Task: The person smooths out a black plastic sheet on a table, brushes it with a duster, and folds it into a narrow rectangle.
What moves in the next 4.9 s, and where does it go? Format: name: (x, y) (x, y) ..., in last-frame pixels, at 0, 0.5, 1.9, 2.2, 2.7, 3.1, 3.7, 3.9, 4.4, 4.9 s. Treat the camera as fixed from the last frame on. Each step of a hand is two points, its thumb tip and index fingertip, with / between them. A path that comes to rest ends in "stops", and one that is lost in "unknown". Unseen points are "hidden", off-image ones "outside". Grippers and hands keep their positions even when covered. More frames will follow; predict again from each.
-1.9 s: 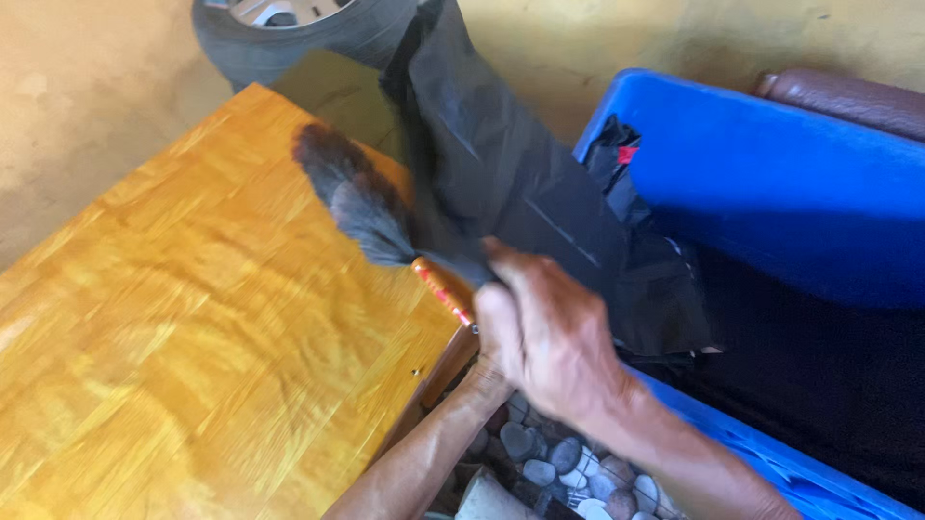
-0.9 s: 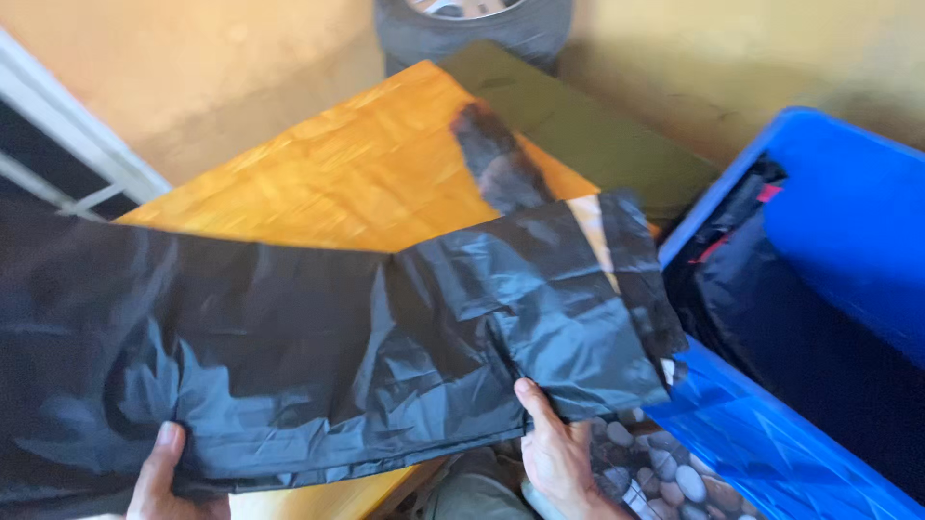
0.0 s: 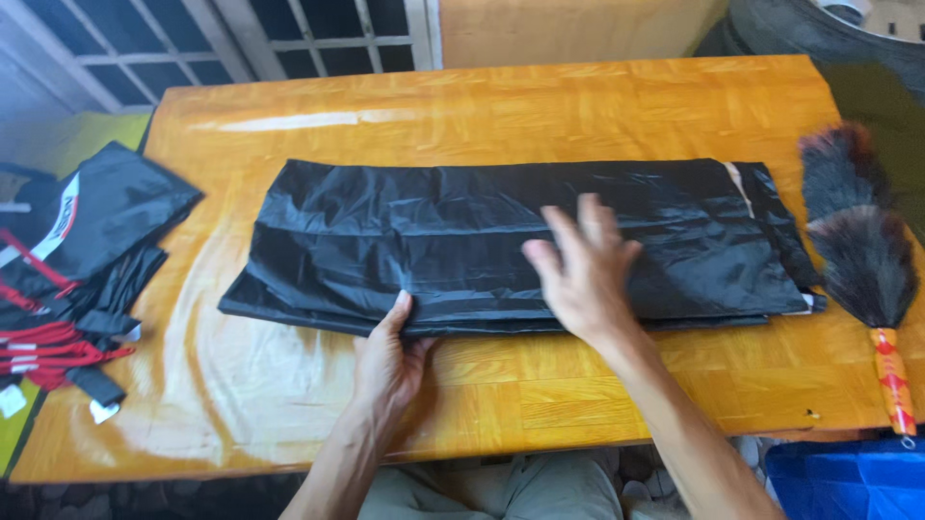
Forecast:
black plastic sheet: (513, 246) (533, 243) (557, 258) stops
feather duster with orange handle: (863, 263) (863, 263) hidden (719, 209) (785, 302) (544, 233) (763, 277) (896, 305) (676, 273) (479, 300)
left hand: (407, 290)/(402, 291) (479, 256)/(480, 216) (480, 248)/(451, 202) (456, 228)/(430, 189) (460, 228)/(434, 197) (437, 234)/(392, 168) (470, 251)/(444, 209) (471, 253)/(446, 212) (443, 220)/(434, 199) (402, 196)/(394, 175)
right hand: (547, 236)/(559, 205) (489, 267)/(503, 222) unknown

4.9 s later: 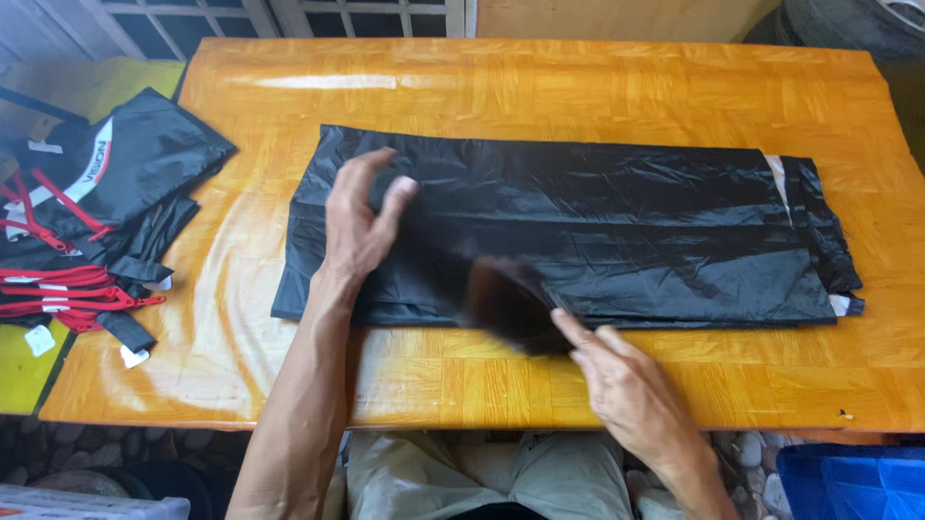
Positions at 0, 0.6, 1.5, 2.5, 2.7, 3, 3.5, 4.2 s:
black plastic sheet: (564, 231) (546, 235) (561, 230) (559, 235) (559, 235) (559, 235) (557, 235) (543, 231)
feather duster with orange handle: (499, 293) (888, 281) outside (639, 221) (433, 260) (702, 241) (605, 287) outside
left hand: (391, 174)/(376, 147) (471, 311)/(486, 280) (467, 127)/(478, 104) (491, 210)/(452, 142) (451, 220)/(383, 124) (475, 228)/(472, 173) (466, 150)/(455, 155) (466, 132)/(457, 132)
right hand: (580, 359)/(557, 311) (855, 386)/(906, 357) (875, 388)/(920, 359) (665, 317)/(669, 282) (507, 325)/(475, 276) (709, 371)/(710, 310) (682, 397)/(674, 348) outside

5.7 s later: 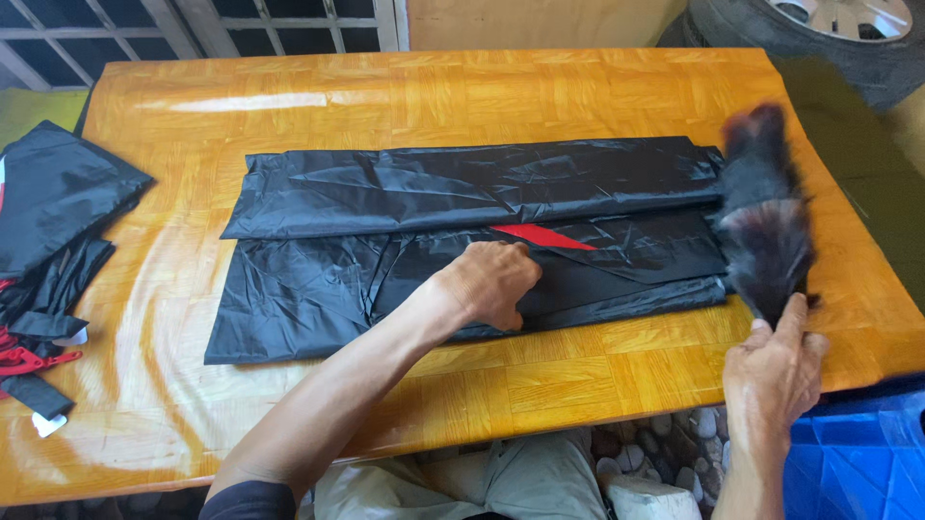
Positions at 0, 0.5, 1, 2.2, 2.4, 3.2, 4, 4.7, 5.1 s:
black plastic sheet: (484, 243) (486, 246) (485, 245) (476, 243) (473, 241) (471, 246) (473, 259) (478, 254) (487, 253)
feather duster with orange handle: (763, 238) (842, 241) (833, 237) (475, 275) (665, 263) (722, 276) (817, 252) stops
left hand: (520, 336)/(521, 287) (502, 216)/(522, 205) (451, 176)/(454, 180) (431, 167)/(427, 157) (411, 168)/(420, 160) (434, 189)/(429, 178) (441, 250)/(435, 192) (424, 164)/(398, 147) (404, 219)/(409, 186)
right hand: (758, 327)/(798, 297) (795, 334)/(826, 314) (789, 332)/(817, 312) (556, 356)/(536, 313) (675, 365)/(669, 319) (726, 382)/(731, 326) (815, 338)/(829, 314) (813, 330)/(833, 306) (815, 327)/(834, 308)

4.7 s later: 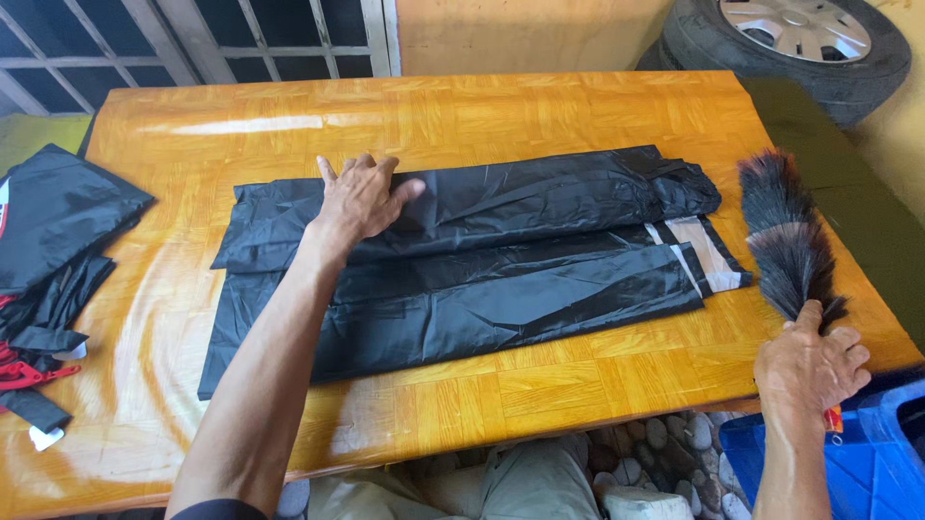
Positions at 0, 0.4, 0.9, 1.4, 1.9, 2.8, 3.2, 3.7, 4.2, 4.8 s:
black plastic sheet: (470, 264) (478, 262) (483, 266) (489, 269) (480, 262) stops
feather duster with orange handle: (791, 260) (792, 259) (795, 260) (797, 262) (723, 240) stops
left hand: (417, 179)/(392, 164) (399, 231)/(403, 199) (393, 346)/(402, 326) (415, 367)/(407, 325) (406, 371)/(398, 319) (430, 273)/(392, 209) (433, 270)/(387, 203) (428, 270)/(384, 204) (393, 237)/(329, 184) (371, 236)/(329, 192)
right hand: (791, 332)/(810, 308) (794, 329)/(810, 310) (793, 330)/(812, 310) (791, 326)/(822, 302) (475, 246)/(485, 209) (410, 236)/(425, 198) (509, 200)/(526, 171) (419, 195)/(442, 171) (393, 217)/(403, 189) (376, 230)/(402, 191)

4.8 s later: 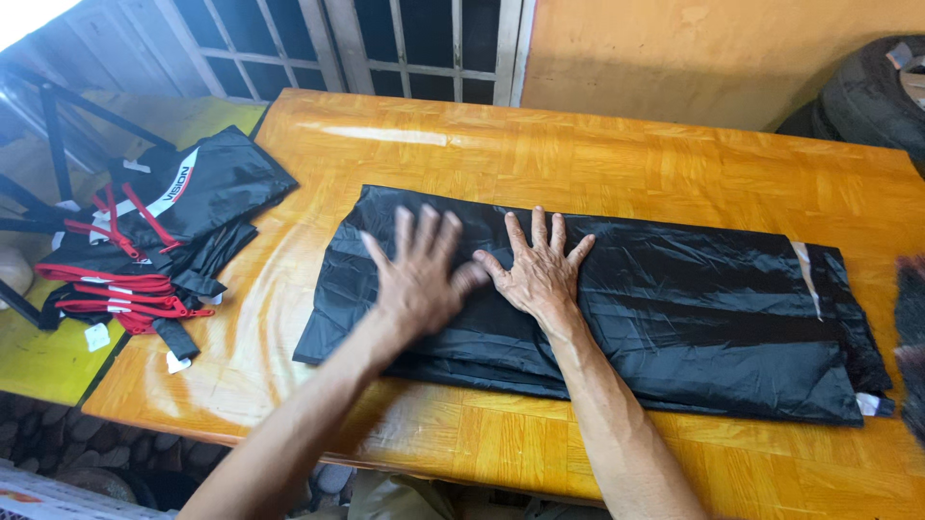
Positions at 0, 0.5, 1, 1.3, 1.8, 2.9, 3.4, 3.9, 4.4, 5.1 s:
left hand: (472, 257)/(443, 208) (387, 273)/(332, 242) (681, 477)/(638, 431) (717, 516)/(684, 459) (703, 506)/(672, 445) (715, 512)/(682, 459) (682, 462)/(679, 455) (682, 465)/(673, 445) (709, 518)/(679, 456) (706, 501)/(681, 467)

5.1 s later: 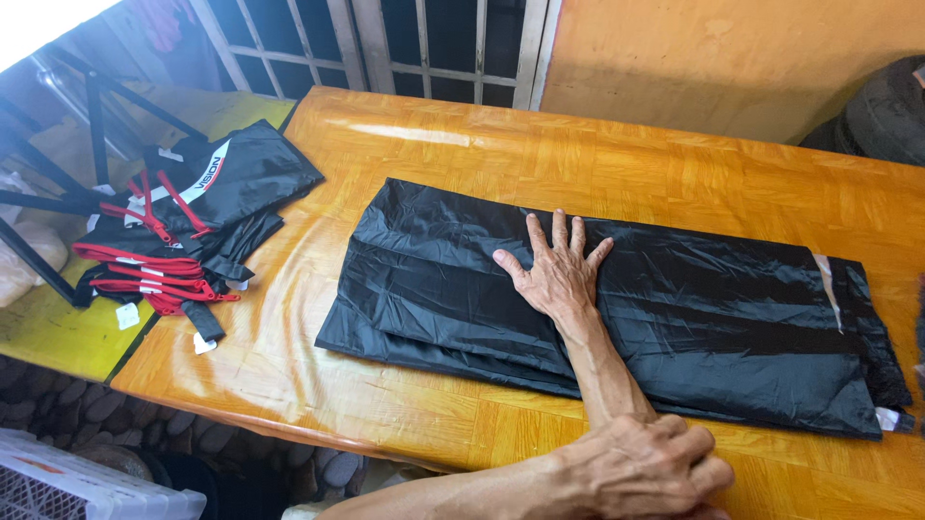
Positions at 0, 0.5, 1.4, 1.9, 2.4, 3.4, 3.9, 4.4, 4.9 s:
left hand: (724, 504)/(699, 470) (517, 319)/(478, 261) (496, 245)/(459, 197) (495, 248)/(463, 194) (499, 246)/(461, 193) (419, 245)/(388, 218) (344, 292)/(348, 281) (371, 301)/(365, 278) (389, 312)/(371, 286)
right hand: (498, 255)/(529, 218) (497, 249)/(530, 219) (508, 244)/(532, 215) (531, 237)/(551, 213) (684, 230)/(743, 229) (455, 257)/(490, 219) unknown

